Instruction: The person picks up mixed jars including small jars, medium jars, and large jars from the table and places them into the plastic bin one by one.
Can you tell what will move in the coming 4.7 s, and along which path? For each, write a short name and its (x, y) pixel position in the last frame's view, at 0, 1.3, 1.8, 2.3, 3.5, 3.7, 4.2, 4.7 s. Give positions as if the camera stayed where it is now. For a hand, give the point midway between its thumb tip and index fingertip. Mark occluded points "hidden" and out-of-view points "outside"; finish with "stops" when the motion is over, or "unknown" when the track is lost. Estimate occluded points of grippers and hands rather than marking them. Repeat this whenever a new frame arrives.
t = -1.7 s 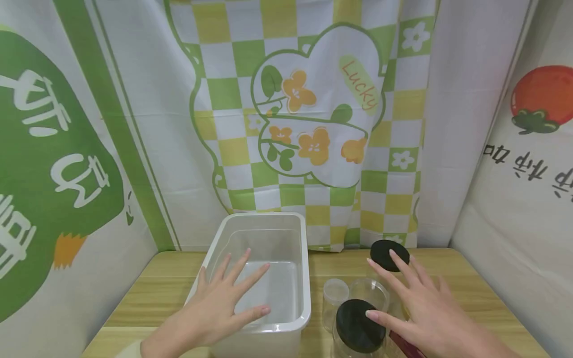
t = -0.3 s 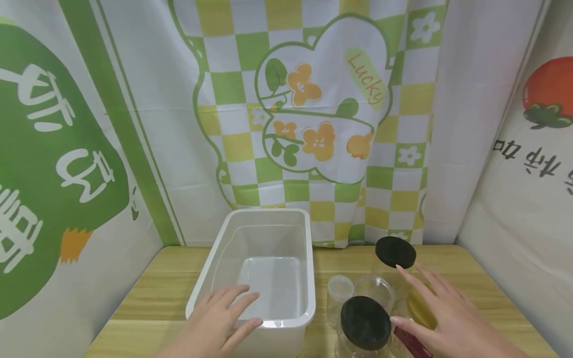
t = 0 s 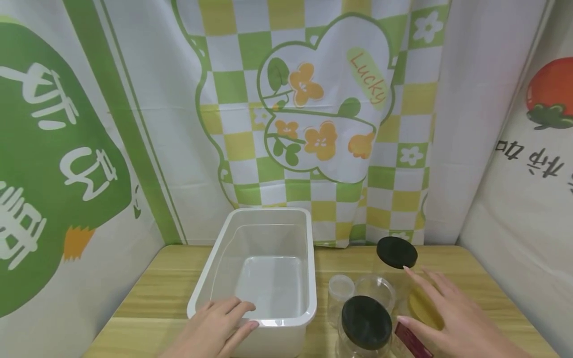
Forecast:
large clear jar with yellow lid and purple label: (420, 326) (420, 326) (424, 328) (425, 328) (432, 320) (433, 315) (437, 301) (432, 291)
right hand: (389, 288) (408, 295) (410, 295) (410, 295) (416, 284) (416, 279) (418, 266) (411, 255)

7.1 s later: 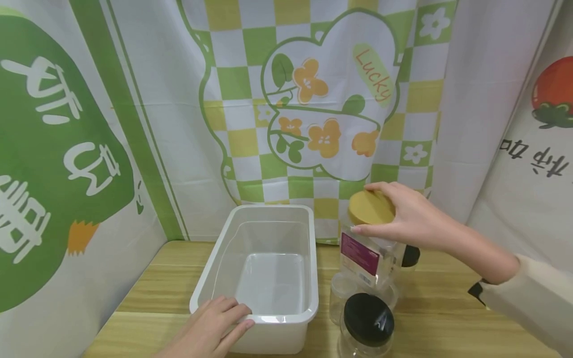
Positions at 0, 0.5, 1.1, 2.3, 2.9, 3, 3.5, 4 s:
large clear jar with yellow lid and purple label: (371, 244) (360, 239) (351, 231) (335, 219) (314, 220) (312, 220) (298, 221) (283, 225)
right hand: (348, 207) (338, 203) (330, 198) (314, 189) (293, 190) (290, 190) (276, 191) (261, 195)

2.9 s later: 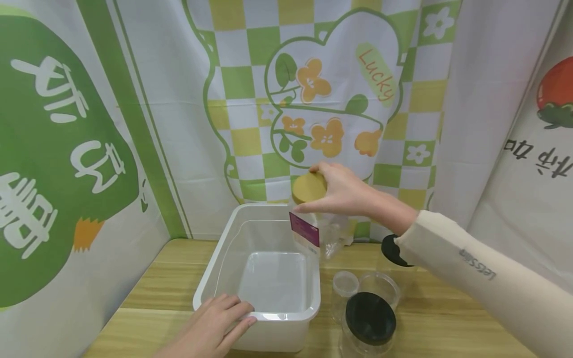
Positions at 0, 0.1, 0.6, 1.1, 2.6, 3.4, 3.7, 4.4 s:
large clear jar with yellow lid and purple label: (317, 219) (314, 219) (300, 219) (286, 223) (280, 243) (282, 254) (283, 257) (258, 287)
right hand: (296, 189) (293, 189) (279, 190) (264, 194) (258, 215) (262, 227) (263, 230) (269, 231)

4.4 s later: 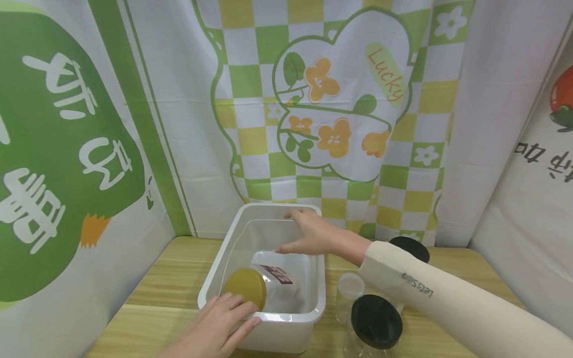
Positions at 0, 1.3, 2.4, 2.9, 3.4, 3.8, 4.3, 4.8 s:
right hand: (275, 231) (311, 236) (338, 274) (346, 288) (352, 302) (355, 308) (356, 314) (356, 314)

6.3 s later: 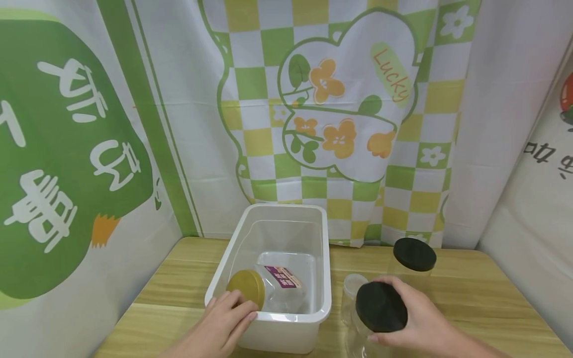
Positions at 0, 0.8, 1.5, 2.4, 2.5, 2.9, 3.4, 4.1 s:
clear jar with black lid: (377, 326) (375, 306) (370, 296) (370, 271) (370, 268) (366, 256) (354, 241) (335, 234)
right hand: (360, 302) (360, 277) (355, 268) (354, 242) (354, 240) (351, 229) (339, 215) (321, 208)

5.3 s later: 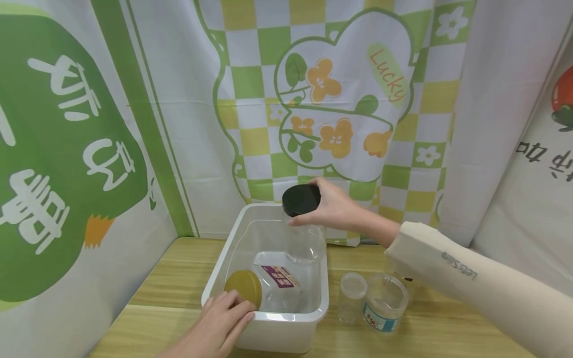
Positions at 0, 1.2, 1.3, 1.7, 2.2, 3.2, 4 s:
clear jar with black lid: (304, 225) (295, 230) (294, 231) (292, 236) (296, 244) (299, 262) (299, 262)
right hand: (290, 203) (279, 210) (278, 212) (276, 215) (279, 213) (299, 218) (320, 221)

